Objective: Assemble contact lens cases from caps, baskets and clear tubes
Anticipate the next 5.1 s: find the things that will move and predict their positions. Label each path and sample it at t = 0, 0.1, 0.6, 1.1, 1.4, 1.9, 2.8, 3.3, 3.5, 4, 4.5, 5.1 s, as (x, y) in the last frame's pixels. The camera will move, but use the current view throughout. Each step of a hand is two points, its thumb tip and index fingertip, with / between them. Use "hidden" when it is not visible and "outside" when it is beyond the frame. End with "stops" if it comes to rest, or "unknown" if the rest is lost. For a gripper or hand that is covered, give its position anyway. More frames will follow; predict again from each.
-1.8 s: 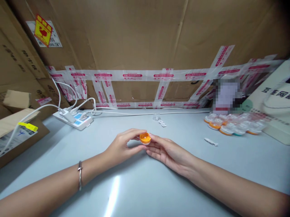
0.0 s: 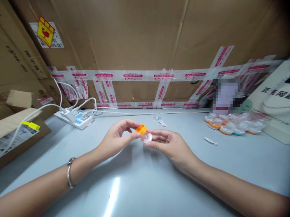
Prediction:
orange lens case cap: (141, 129) (140, 127) (141, 128) (132, 140) (131, 143) (132, 142) (133, 146) (133, 146) (133, 146) (135, 133) (141, 130) (139, 126)
round white cap cover: (147, 137) (147, 137) (153, 133) (154, 134) (156, 133) (159, 131) (147, 142) (146, 142) (147, 139) (152, 131) stops
left hand: (141, 134)/(140, 128) (138, 129)/(137, 120) (140, 135)/(144, 122) (134, 144)/(136, 141) (134, 147)/(132, 145) (138, 143)/(137, 136) (142, 143)/(149, 137) (140, 138)/(148, 134) (136, 137)/(140, 134) (135, 139)/(139, 131) (139, 137)/(142, 123) (139, 132)/(143, 119)
right hand: (145, 143)/(145, 133) (146, 143)/(146, 132) (150, 140)/(156, 130) (150, 141)/(157, 133) (151, 140)/(161, 134) (154, 137)/(167, 132) (145, 153)/(153, 142) (145, 151)/(147, 137) (147, 146)/(149, 136) (151, 138)/(153, 128) stops

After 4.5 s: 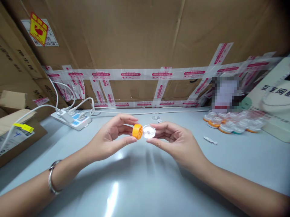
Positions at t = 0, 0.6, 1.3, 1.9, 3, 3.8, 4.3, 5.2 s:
orange lens case cap: (137, 131) (136, 127) (138, 128) (140, 130) (143, 133) (144, 134) (144, 137) (143, 140)
round white cap cover: (149, 132) (149, 131) (148, 134) (147, 134) (148, 134) (148, 134) (149, 137) (149, 140)
left hand: (136, 138)/(139, 124) (136, 133)/(140, 119) (137, 135)/(140, 121) (137, 138)/(143, 122) (140, 138)/(143, 125) (143, 140)/(145, 129) (144, 145)/(147, 134) (143, 148)/(147, 136)
right hand: (148, 140)/(149, 129) (148, 139)/(150, 129) (146, 142)/(146, 131) (145, 142)/(144, 134) (145, 142)/(143, 136) (146, 142)/(143, 126) (144, 146)/(143, 137) (142, 152)/(144, 140)

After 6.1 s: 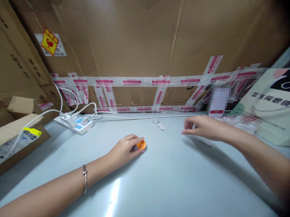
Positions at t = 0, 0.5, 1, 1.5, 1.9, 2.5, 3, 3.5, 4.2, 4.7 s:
white lens basket stem: (206, 143) (203, 141) hidden (132, 128) (132, 130) (136, 133) (138, 138) (140, 140) (142, 140) (143, 142)
white lens basket flap: (162, 128) (162, 128) (162, 128) (162, 128) (160, 128) (151, 127) (149, 137) (147, 139) (147, 140) (148, 142)
left hand: (142, 150)/(147, 143) (141, 155)/(143, 139) (141, 143)/(141, 134) (134, 134)/(135, 133) (134, 134)/(135, 134) (137, 137)/(138, 137) (138, 141)/(140, 141) (140, 143)/(141, 142) (140, 143)/(142, 143) (145, 145)/(143, 140)
right hand: (183, 134)/(188, 134) (204, 143)/(206, 142) (152, 131)/(156, 131) (158, 124)/(162, 123) (159, 130)/(160, 129) (153, 129)/(151, 123) (147, 140)/(144, 134) (146, 142)/(143, 139) (146, 147)/(145, 140) (145, 147)/(147, 143)

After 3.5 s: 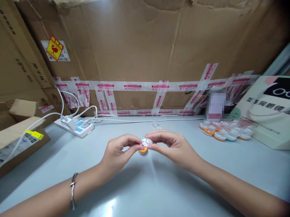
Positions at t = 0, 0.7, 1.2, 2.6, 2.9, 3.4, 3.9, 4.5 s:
white lens basket flap: (159, 127) (159, 127) (159, 127) (159, 127) (159, 128) (154, 127) (151, 137) (150, 140)
left hand: (141, 146)/(142, 145) (141, 146)/(143, 146) (146, 148)/(144, 143) (139, 138)/(139, 138) (141, 141)/(141, 141) (140, 139)/(140, 139) (139, 144)/(142, 143) (141, 146)/(142, 143)
right hand: (148, 146)/(144, 142) (147, 150)/(146, 143) (146, 150)/(148, 147) (160, 128)/(163, 125) (157, 130)/(159, 129) (154, 131)/(151, 125) (148, 142)/(145, 137) (146, 145)/(146, 139)

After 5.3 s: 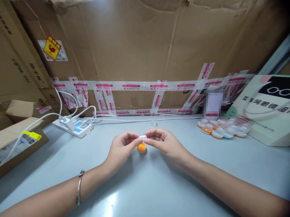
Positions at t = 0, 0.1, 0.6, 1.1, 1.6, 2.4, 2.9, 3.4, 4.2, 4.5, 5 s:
orange lens case cap: (142, 148) (142, 148) (143, 145) (147, 144) (147, 144) (146, 144) (145, 135) (147, 135) (148, 136) (148, 136) (143, 133)
round white cap cover: (142, 152) hidden hidden hidden hidden hidden hidden hidden (146, 140) (147, 141) (142, 136)
white lens basket stem: (143, 138) (144, 134) (148, 134) (147, 139) (147, 140) (147, 140) (142, 130) (145, 131) (148, 130) (149, 130) (146, 127)
left hand: (143, 139)/(140, 140) (143, 141)/(140, 138) (146, 151)/(144, 143) (150, 148)/(148, 138) (150, 148)/(148, 137) (149, 149)/(149, 140) (146, 141)/(144, 126) (148, 141)/(148, 127) (148, 141)/(151, 130) (148, 142)/(149, 128) (147, 138)/(145, 126)
right hand: (143, 141)/(145, 136) (145, 137)/(146, 134) (148, 136)/(146, 133) (147, 139)/(145, 136) (147, 142)/(145, 142) (146, 142)/(144, 139) (150, 133)/(144, 136) (151, 136)/(147, 134) (150, 134)/(146, 135) (150, 133)/(145, 135) (157, 123)/(154, 125)

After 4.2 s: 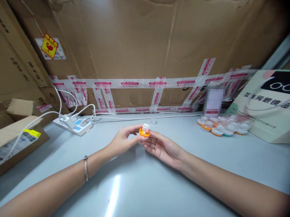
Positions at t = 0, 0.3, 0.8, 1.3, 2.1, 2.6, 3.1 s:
round white cap cover: (144, 137) (144, 138) (140, 133) (140, 132) (140, 138) (140, 139) hidden
left hand: (145, 138)/(148, 127) (145, 140)/(147, 125) (144, 136)/(143, 123) (145, 138)/(139, 127) (145, 143)/(139, 138) (145, 142)/(138, 138) (144, 143)/(141, 135)
right hand: (147, 131)/(143, 132) (147, 130)/(142, 133) (154, 120)/(152, 123) (144, 134)/(139, 129) (142, 138)/(141, 139) (141, 139)/(141, 136) (140, 138)/(146, 138)

